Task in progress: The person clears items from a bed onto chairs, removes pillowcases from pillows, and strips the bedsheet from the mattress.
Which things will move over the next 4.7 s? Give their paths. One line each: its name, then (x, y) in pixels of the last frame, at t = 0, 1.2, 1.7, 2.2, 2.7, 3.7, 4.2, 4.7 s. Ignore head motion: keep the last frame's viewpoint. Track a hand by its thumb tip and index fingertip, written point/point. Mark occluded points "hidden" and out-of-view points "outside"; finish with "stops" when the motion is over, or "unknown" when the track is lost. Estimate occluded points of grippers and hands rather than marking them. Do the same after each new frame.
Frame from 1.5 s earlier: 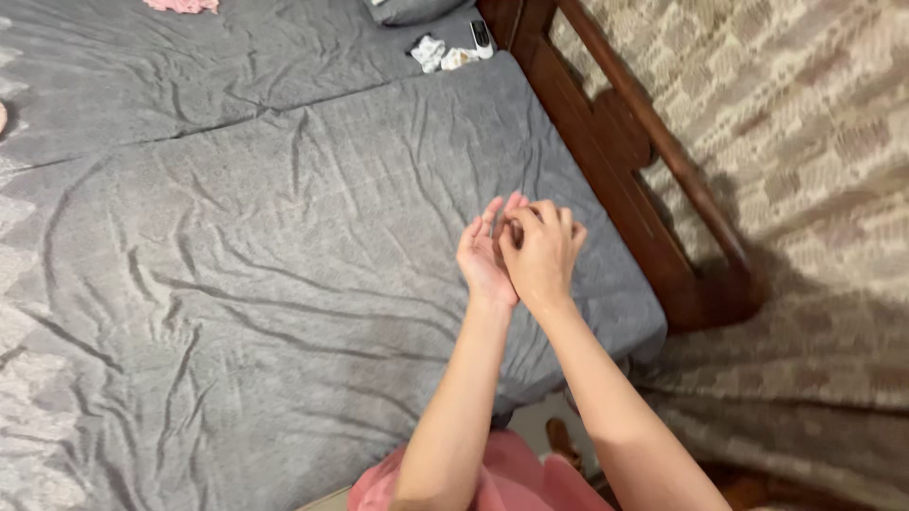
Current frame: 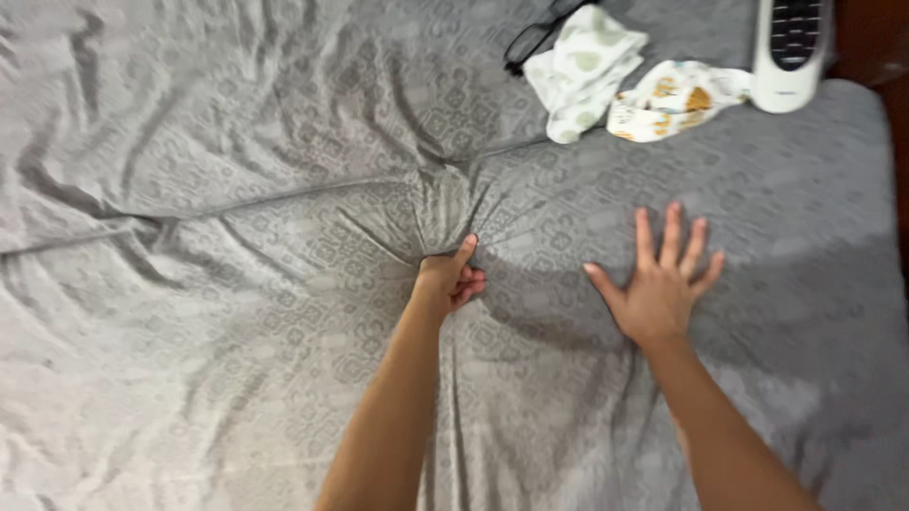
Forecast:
small white patterned cloths: (625, 82) (643, 109) (721, 159) (611, 119) (587, 106) (617, 121) (609, 102) (653, 166)
white and black remote control: (793, 40) (793, 40) (713, 122) (614, 67) (588, 67) (630, 93) (613, 74) (632, 131)
black-framed eyeglasses: (544, 31) (544, 31) (544, 31) hidden hidden (566, 30) (520, 86) (551, 124)
left hand: (472, 239)/(465, 271) (462, 188)/(438, 205) (473, 183)/(448, 200) (487, 137)/(468, 161) (499, 112)/(488, 104) (533, 134)/(517, 127) (508, 149)/(496, 144) (545, 192)/(533, 186)
right hand: (581, 274)/(633, 215) (656, 165)/(667, 158) (693, 209)/(746, 192) (588, 176)/(630, 162) (567, 165)/(602, 136) (587, 174)/(619, 150) (583, 156)/(616, 123) (613, 209)/(646, 189)

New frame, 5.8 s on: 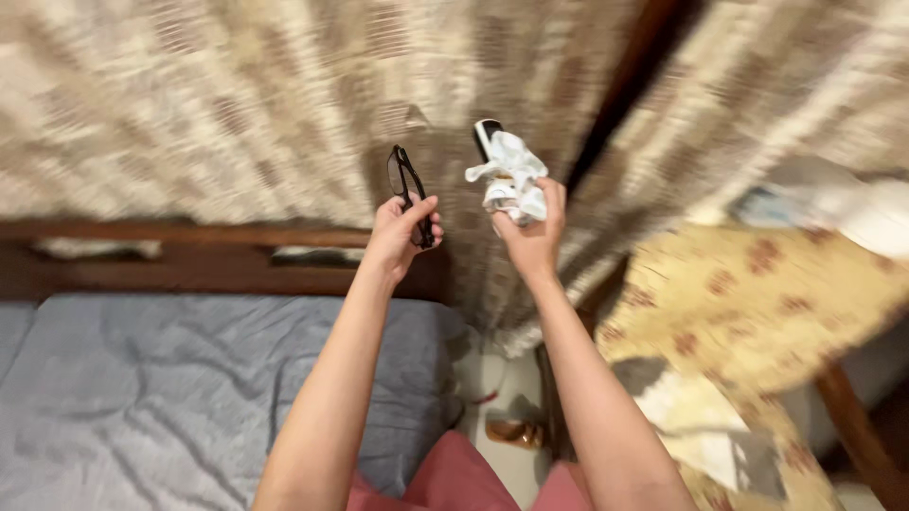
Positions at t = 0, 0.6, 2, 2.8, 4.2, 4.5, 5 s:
small white patterned cloths: (511, 176) (714, 307) (752, 503) (742, 500) hidden hidden hidden
white and black remote control: (491, 142) (706, 284) (687, 468) (687, 468) hidden hidden hidden
black-framed eyeglasses: (409, 193) (603, 270) (665, 450) (691, 449) hidden hidden hidden
left hand: (432, 199)/(421, 207) (595, 300)/(590, 292) (660, 486)/(647, 456) (704, 367)/(711, 353) outside outside outside
right hand: (495, 212)/(531, 181) (677, 326)/(727, 329) (710, 510)/outside (796, 475)/(842, 473) (193, 478)/(187, 463) outside outside

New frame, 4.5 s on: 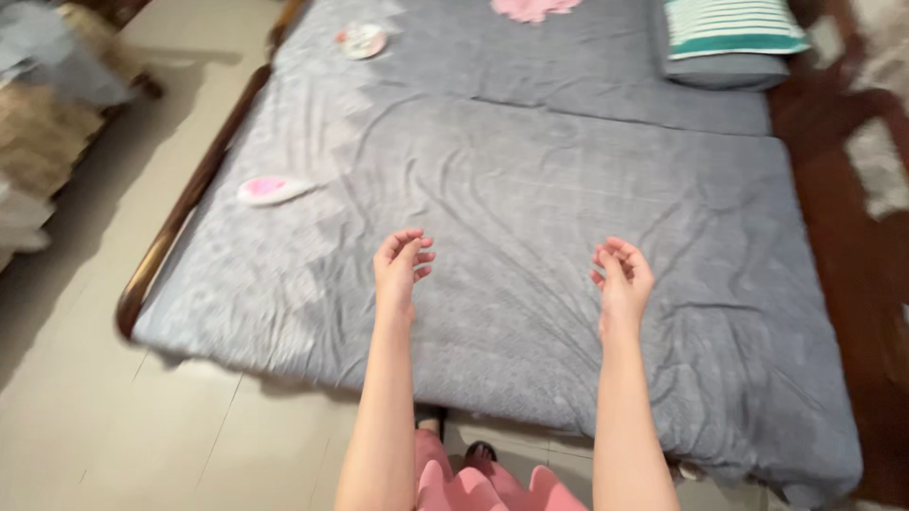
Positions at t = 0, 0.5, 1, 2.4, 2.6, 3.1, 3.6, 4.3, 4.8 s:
white and pink baby lotion bottle: (274, 189) (274, 189) (274, 189) (274, 189) (274, 189) (274, 189) (302, 192) (204, 139) outside
left hand: (415, 240)/(420, 233) (225, 264)/(227, 255) outside outside (70, 90)/(66, 86) (215, 156)/(221, 152) (288, 214)/(302, 199) (231, 178)/(241, 181) (41, 180)/(52, 179)
right hand: (603, 252)/(607, 242) (407, 212)/(407, 205) (179, 180)/(174, 177) (107, 66)/(115, 64) (153, 102)/(162, 102) (258, 175)/(267, 178) (306, 212)/(327, 225) (229, 168)/(248, 170) (47, 173)/(68, 165)

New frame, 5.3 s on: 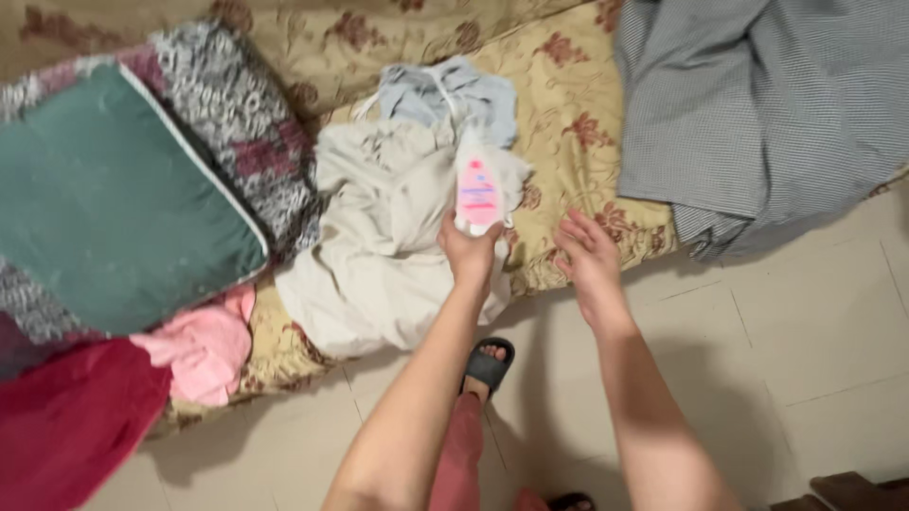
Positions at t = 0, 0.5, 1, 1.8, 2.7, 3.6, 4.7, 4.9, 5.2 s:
white and pink baby lotion bottle: (479, 185) (305, 219) stops
pink and white patterned plate: outside outside outside outside outside (715, 225) (385, 174) (342, 181) (286, 215)
clear drinking glass: outside outside outside outside outside (653, 206) (404, 150) (367, 155) (315, 184)
left hand: (501, 224)/(451, 206) (683, 160)/(668, 149) (900, 291)/(892, 279) outside outside (741, 244)/(737, 255) (409, 200)/(403, 207) (361, 210)/(352, 216) (294, 239)/(289, 247)
right hand: (562, 232)/(576, 207) (788, 185)/(785, 176) outside outside outside (799, 199)/(728, 183) (400, 154)/(379, 122) (338, 165)/(318, 135) (267, 203)/(249, 177)

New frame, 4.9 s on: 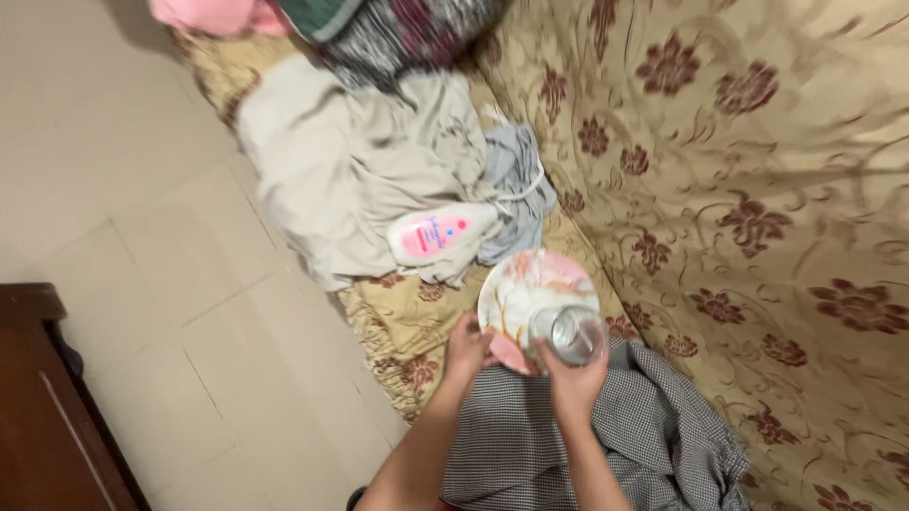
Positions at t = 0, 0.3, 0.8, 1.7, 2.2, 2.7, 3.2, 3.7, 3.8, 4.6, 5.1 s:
pink and white patterned plate: (538, 309) (519, 229) (494, 198) (589, 144) stops
clear drinking glass: (572, 335) (555, 260) (526, 225) (619, 153) stops
left hand: (489, 335)/(484, 320) (478, 239)/(472, 230) (420, 240)/(416, 189) (381, 172)/(371, 169) (197, 297)/(245, 320) outside unknown
right hand: (540, 340)/(588, 321) (518, 229)/(557, 213) (485, 180)/(521, 161) (422, 181)/(448, 157) (338, 232)/(349, 251) outside unknown

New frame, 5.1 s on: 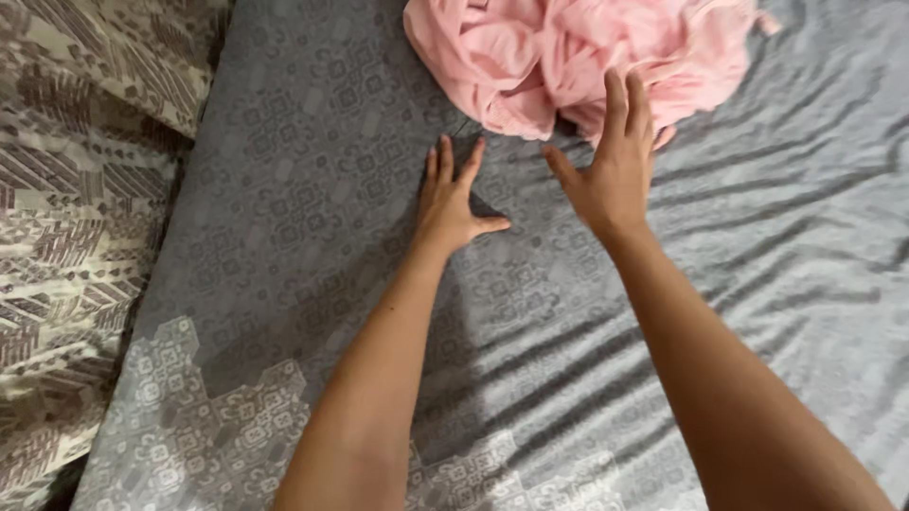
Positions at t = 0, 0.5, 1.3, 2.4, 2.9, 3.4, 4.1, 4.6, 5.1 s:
crumpled light pink garment: (575, 54) (588, 78) (539, 296) hidden hidden hidden hidden hidden hidden
left hand: (504, 228)/(479, 138) (512, 241)/(491, 158) (503, 354)/(508, 286) outside unknown
right hand: (549, 154)/(612, 75) (548, 129)/(569, 137) (537, 481)/(542, 456) outside unknown

